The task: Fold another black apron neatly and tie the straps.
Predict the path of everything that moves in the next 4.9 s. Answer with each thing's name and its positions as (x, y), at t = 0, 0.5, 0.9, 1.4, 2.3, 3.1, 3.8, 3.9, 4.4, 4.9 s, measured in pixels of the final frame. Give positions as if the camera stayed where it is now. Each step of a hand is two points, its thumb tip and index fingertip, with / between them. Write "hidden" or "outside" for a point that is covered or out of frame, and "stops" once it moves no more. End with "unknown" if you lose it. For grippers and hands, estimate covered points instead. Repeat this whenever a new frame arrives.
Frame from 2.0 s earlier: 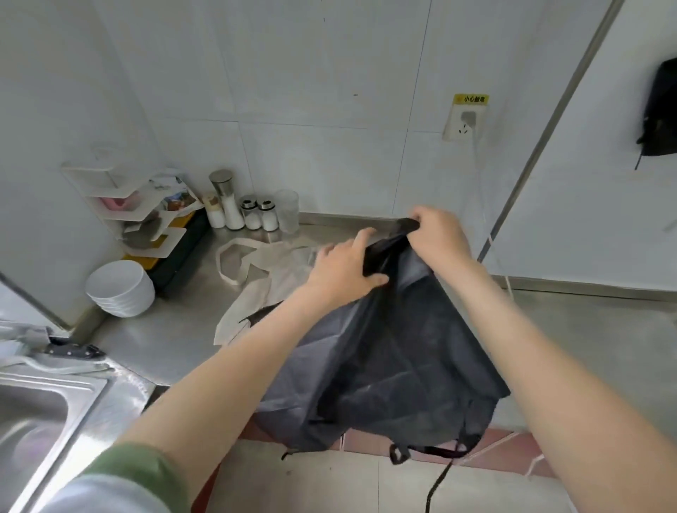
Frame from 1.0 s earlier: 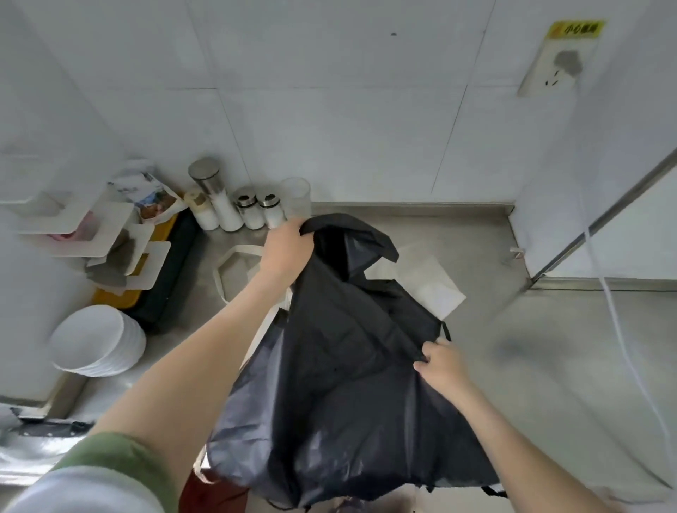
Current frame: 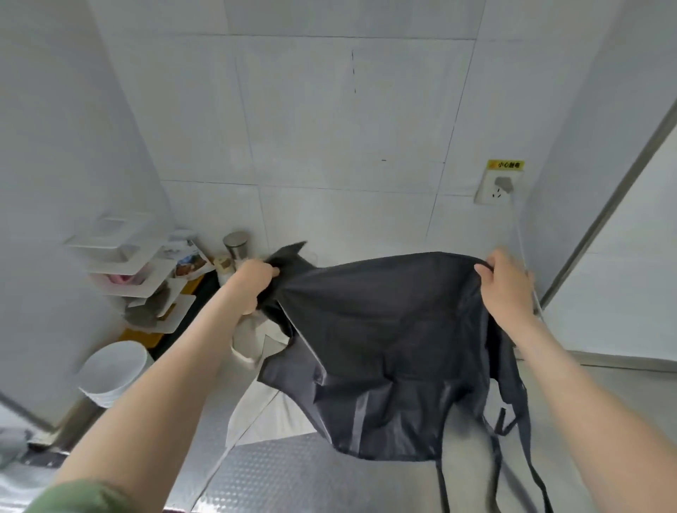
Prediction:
black apron: (389, 344) (373, 381) (374, 391) (362, 387) (351, 395) (347, 398) (338, 396) (335, 396) (317, 393) (304, 388)
left hand: (276, 267)/(274, 266) (287, 328)/(246, 312) (299, 369)/(281, 355) (285, 347)/(262, 338) (237, 375)/(232, 354) (247, 380)/(233, 355) (214, 447)/(219, 387) (214, 436)/(221, 388) (191, 478)/(206, 404) (212, 387)/(215, 377)
right hand: (481, 263)/(486, 269) (399, 309)/(417, 279) (337, 388)/(343, 357) (319, 401)/(322, 364) (313, 378)/(321, 349) (317, 381)/(325, 354) (299, 380)/(286, 349) (267, 384)/(247, 365) (224, 381)/(216, 354) (230, 374)/(220, 349)

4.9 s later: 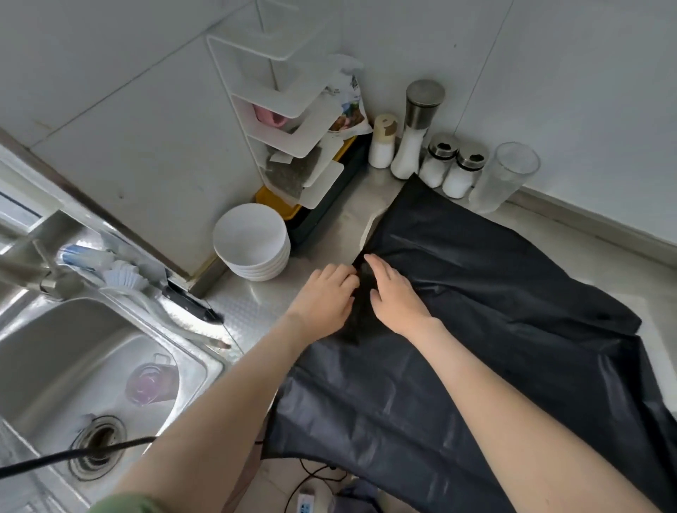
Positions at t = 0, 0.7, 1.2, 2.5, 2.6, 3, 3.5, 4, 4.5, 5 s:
black apron: (471, 354) (460, 353) (509, 379) (524, 383) (522, 379) (530, 369) (515, 387) (509, 391) (521, 407) (526, 411)
left hand: (353, 299)/(357, 286) (626, 364)/(603, 335) (598, 405)/(608, 332) (557, 327)/(547, 267) (549, 334)/(536, 270) (541, 327)/(543, 261) (539, 406)/(537, 351) (528, 409)/(530, 356) (501, 429)/(489, 382) (445, 454)/(438, 405)
right hand: (373, 288)/(367, 252) outside outside (654, 289)/(638, 299) (631, 291)/(612, 298) (660, 295)/outside (582, 387)/(608, 358) (668, 508)/outside outside outside

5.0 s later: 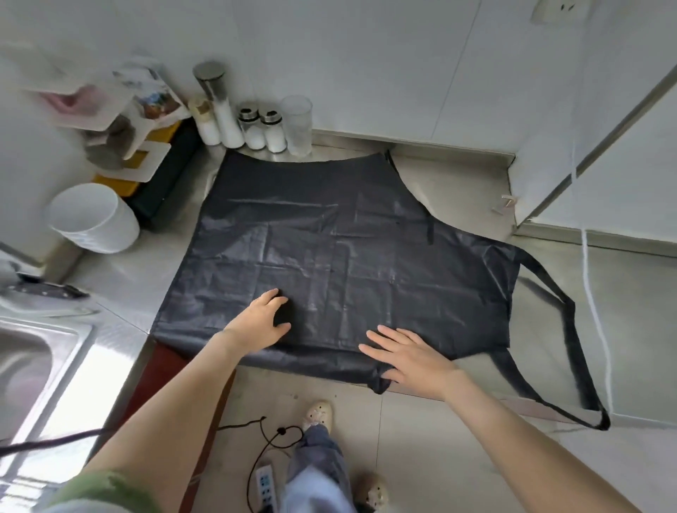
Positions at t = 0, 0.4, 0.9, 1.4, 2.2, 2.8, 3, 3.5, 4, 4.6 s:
black apron: (333, 270) (330, 261) (327, 255) (327, 252) (328, 236) (333, 242) (334, 242) (333, 280) (332, 279) (336, 284)
left hand: (290, 324)/(284, 296) (294, 373)/(292, 301) (262, 295)/(251, 294) (287, 332)/(272, 286) (283, 251)/(287, 214) (288, 299)/(306, 268) (285, 296)/(304, 284) (283, 308)/(288, 300) (309, 314)/(307, 272) (316, 292)/(313, 254)
right hand: (380, 365)/(360, 339) (384, 292)/(381, 295) (390, 286)/(383, 272) (380, 311)/(363, 285) (364, 250)/(384, 213) (384, 272)/(405, 262) (407, 296)/(421, 303) (410, 349)/(437, 355) (389, 319)/(380, 295) (444, 237)/(475, 230)

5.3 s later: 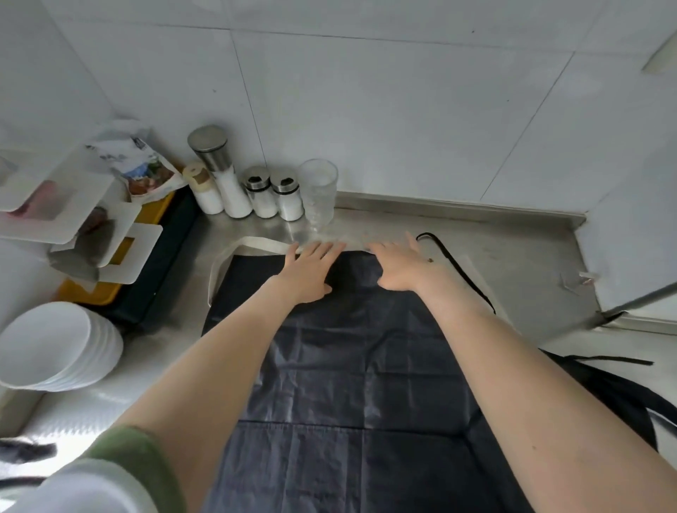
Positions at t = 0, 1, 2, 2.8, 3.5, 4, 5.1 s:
black apron: (381, 391) (400, 455) (393, 446) (381, 441) (405, 444) (401, 443) (419, 423)
left hand: (329, 285)/(342, 240) (320, 423)/(313, 393) (315, 352)/(301, 310) (402, 463)/(411, 372) (371, 370)/(373, 321) (333, 339)/(329, 329) (290, 456)/(322, 409)
right hand: (385, 275)/(365, 242) (461, 442)/(443, 397) (434, 398)/(445, 354) (629, 474)/(634, 470) (482, 397)/(481, 344) (436, 350)/(440, 342) (493, 451)/(434, 403)

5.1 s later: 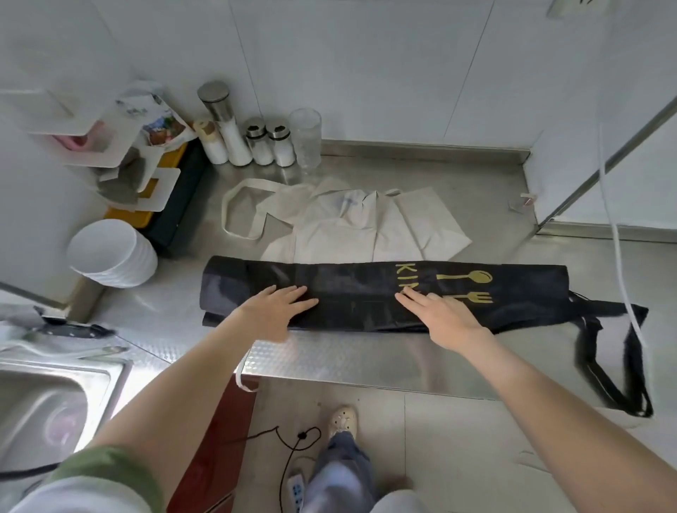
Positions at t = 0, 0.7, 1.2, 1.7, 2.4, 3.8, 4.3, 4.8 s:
black apron: (386, 297) (390, 300) (389, 300) (374, 299) (364, 300) (331, 306) stops
left hand: (291, 324)/(315, 295) (233, 266)/(229, 280) (231, 258)/(235, 268) (242, 261)/(214, 252) (309, 294)/(298, 265) (424, 285)/(421, 292) (425, 280)/(423, 290) (432, 280)/(420, 300)
right hand: (440, 312)/(397, 284) (338, 278)/(337, 255) (346, 264)/(352, 263) (335, 283)/(334, 259) (394, 330)/(393, 284) (576, 260)/(593, 244) (459, 312)/(462, 299) (432, 332)/(421, 337)

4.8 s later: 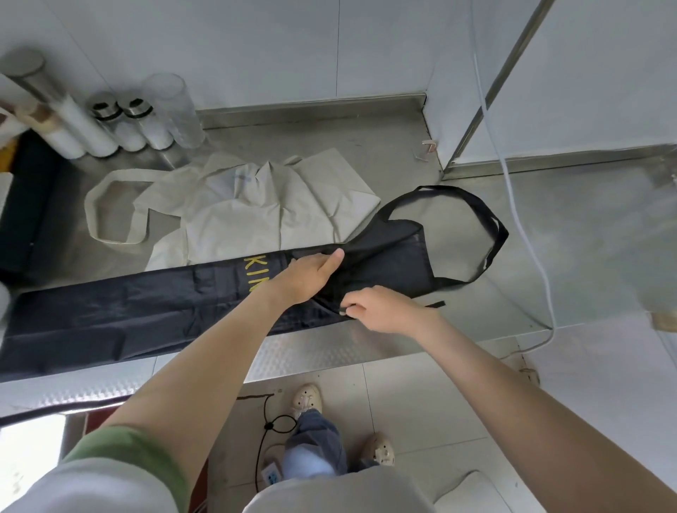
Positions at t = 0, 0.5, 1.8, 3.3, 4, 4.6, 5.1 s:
black apron: (233, 301) (232, 303) (245, 300) (242, 304) (218, 304) (215, 307) (210, 307)
left hand: (338, 250)/(334, 273) (316, 317)/(314, 279) (397, 300)/(400, 255) (359, 287)/(355, 269) (355, 293)/(351, 280) (361, 219)/(355, 241) (374, 298)/(355, 271)
right hand: (348, 304)/(340, 311) (332, 339)/(323, 341) (483, 265)/(519, 274) (436, 279)/(432, 279) (391, 271)/(386, 279) (383, 285)/(382, 252) (391, 292)/(386, 253)

